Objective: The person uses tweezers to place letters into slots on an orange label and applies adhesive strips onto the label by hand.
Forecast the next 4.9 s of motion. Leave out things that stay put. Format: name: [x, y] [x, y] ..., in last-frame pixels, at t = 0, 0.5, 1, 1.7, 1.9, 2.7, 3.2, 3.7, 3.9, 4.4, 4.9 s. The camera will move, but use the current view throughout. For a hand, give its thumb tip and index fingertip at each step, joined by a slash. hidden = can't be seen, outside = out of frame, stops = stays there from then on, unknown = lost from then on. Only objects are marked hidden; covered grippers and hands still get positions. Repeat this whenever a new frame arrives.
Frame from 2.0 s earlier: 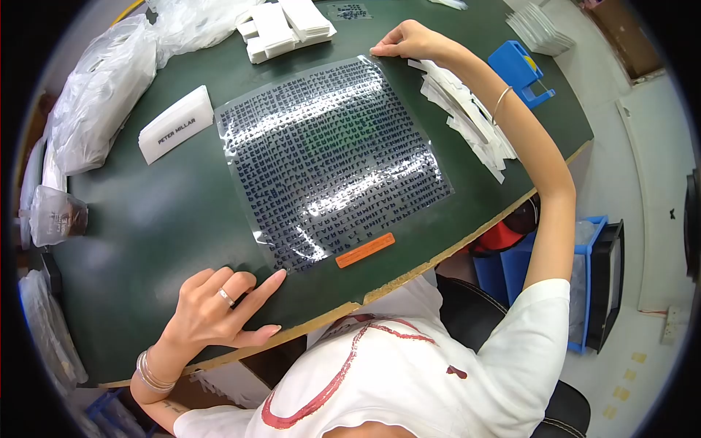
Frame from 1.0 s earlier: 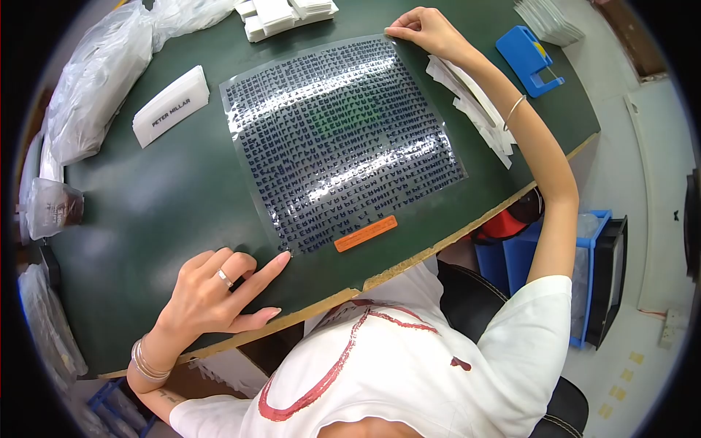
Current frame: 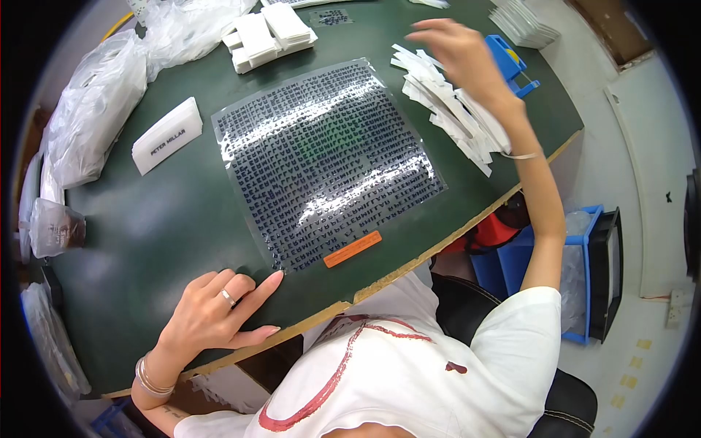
piece of clear tape: hidden hidden hidden [534, 79] [533, 82] [436, 138] [270, 251] [249, 236] [253, 248] [281, 277] [282, 275]
left hand: [272, 323]/[273, 276] [272, 323]/[275, 276] [276, 322]/[275, 275] [273, 324]/[273, 277] [272, 324]/[274, 276] [276, 301]/[273, 273] [258, 262]/[253, 263] [227, 242]/[236, 260] [233, 252]/[238, 272] [264, 282]/[252, 287] [261, 285]/[253, 282]
right hand: [435, 46]/[416, 33] [536, 73]/[536, 83] [529, 70]/[531, 72] [546, 85]/[536, 81] [541, 92]/[532, 86] [425, 141]/[416, 93] [316, 258]/[277, 221] [289, 235]/[255, 232] [276, 240]/[248, 240] [300, 272]/[285, 272] [302, 276]/[282, 270]

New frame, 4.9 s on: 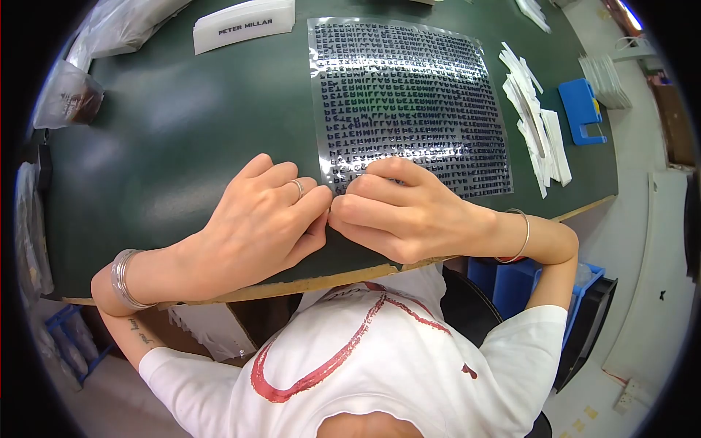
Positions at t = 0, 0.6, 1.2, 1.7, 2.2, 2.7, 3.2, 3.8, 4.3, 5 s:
piece of clear tape: hidden hidden hidden hidden [603, 126] [601, 138] [555, 108] [317, 55] [306, 44] [310, 16]
left hand: [305, 219]/[303, 213] [304, 218]/[293, 219] [321, 223]/[292, 221] [323, 225]/[293, 223] [322, 223]/[293, 221] [322, 222]/[293, 219] [300, 151]/[274, 155] [318, 74]/[295, 81] [296, 62]/[293, 51] [289, 65]/[308, 27]
right hand: [362, 224]/[346, 210] [353, 244]/[337, 220] [612, 128]/[615, 126] [600, 125]/[599, 131] [608, 127]/[608, 129] [605, 147]/[597, 138] [623, 129]/[636, 118] [336, 63]/[321, 44] [314, 42]/[313, 31] [310, 12]/[316, 8]

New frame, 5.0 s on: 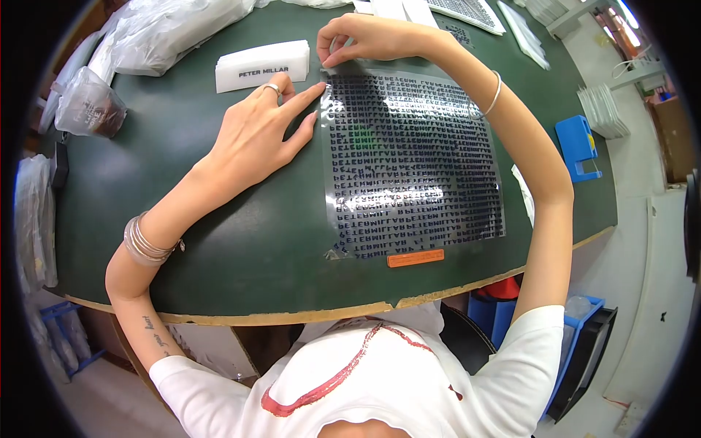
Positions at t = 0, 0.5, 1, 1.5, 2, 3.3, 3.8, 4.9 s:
piece of clear tape: hidden hidden hidden hidden hidden [599, 163] [598, 172] [405, 308]
left hand: [306, 117]/[324, 81] [310, 117]/[313, 91] unknown
right hand: [326, 64]/[332, 59] [321, 62]/[326, 56] [349, 75]/[319, 68] [355, 70]/[322, 62] [600, 151]/[603, 146] [604, 170]/[600, 169] [598, 179]/[594, 169] [442, 321]/[411, 307]

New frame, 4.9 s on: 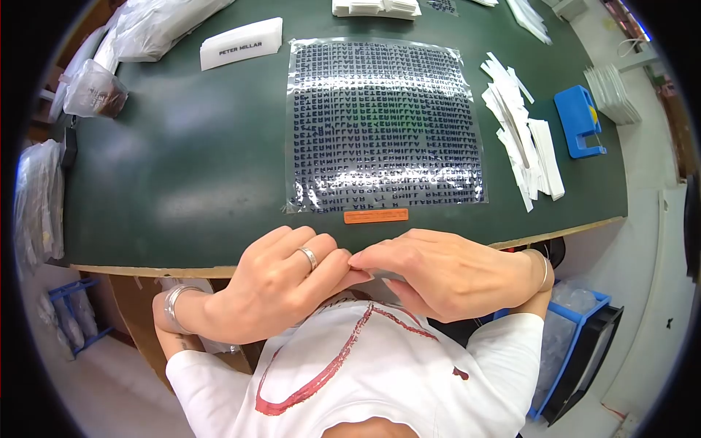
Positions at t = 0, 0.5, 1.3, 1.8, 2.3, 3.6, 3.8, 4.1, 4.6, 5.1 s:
metal tweezers: [514, 134] [514, 134] [514, 134] [514, 134] [514, 134] [513, 203] [510, 202] [507, 201] [502, 208] [495, 202]
piece of clear tape: [355, 266] [412, 267] [488, 204] [485, 197] [487, 198] [483, 199] [483, 199] [483, 199] hidden hidden
left hand: [348, 281]/[330, 263] [403, 282]/[412, 268] [462, 250]/[479, 208] [466, 245]/[479, 204] [470, 246]/[477, 204] [293, 335]/[314, 293] unknown
right hand: [398, 286]/[356, 263] [424, 291]/[422, 262] [495, 211]/[496, 206] [492, 207]/[494, 200] [506, 228]/[494, 210] [517, 209]/[518, 195] [519, 208]/[519, 196] [515, 206]/[517, 194] [511, 209]/[516, 201] [505, 209]/[506, 199]

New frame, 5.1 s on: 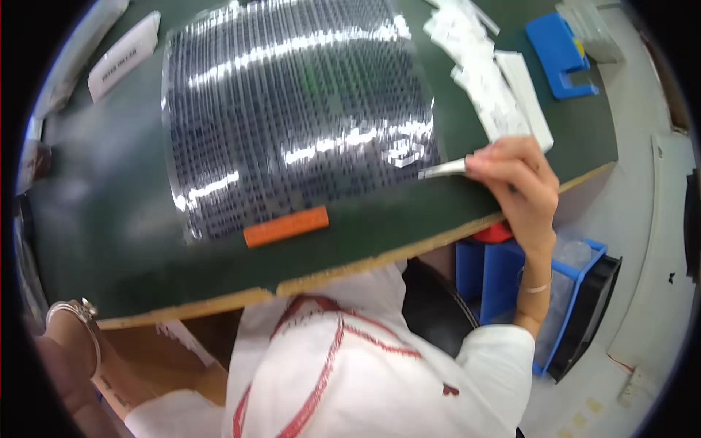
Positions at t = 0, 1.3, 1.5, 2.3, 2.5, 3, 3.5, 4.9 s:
orange slotted label: [286, 227] [276, 226] [281, 225] [270, 225] [274, 223] [273, 224] [275, 224] [294, 209]
metal tweezers: [460, 166] [357, 214] [362, 208] [364, 198] [385, 187] [355, 192] [352, 209] [435, 166]
right hand: [475, 176]/[476, 163] [387, 219]/[374, 192] [395, 215]/[383, 191] [400, 202]/[388, 180] [415, 195]/[408, 174] [393, 195]/[377, 173] [393, 210]/[376, 188] [456, 169]/[452, 156]

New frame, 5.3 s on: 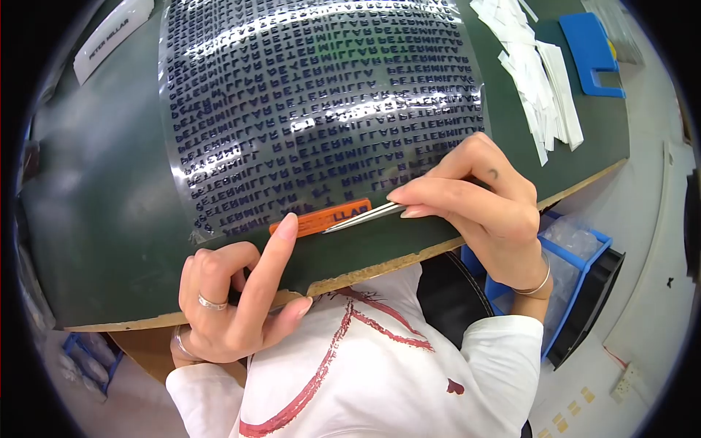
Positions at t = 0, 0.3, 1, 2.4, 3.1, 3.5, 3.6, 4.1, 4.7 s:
metal tweezers: [378, 211] [369, 215] [447, 194] [454, 166] [327, 215] [434, 207] [483, 189] [481, 169] [471, 166]
left hand: [313, 293]/[286, 224] [321, 309]/[285, 233] [327, 309]/[291, 237] [317, 299]/[285, 232] [280, 291]/[262, 237] [291, 289]/[269, 237] [294, 291]/[272, 238] [308, 292]/[279, 232] [311, 298]/[278, 231]
right hand: [421, 211]/[409, 190] [404, 220]/[388, 201] [466, 198]/[470, 178] [476, 172]/[477, 160] [372, 216]/[347, 198] [464, 207]/[462, 185] [492, 193]/[495, 172] [499, 176]/[504, 162] [490, 166]/[490, 153]

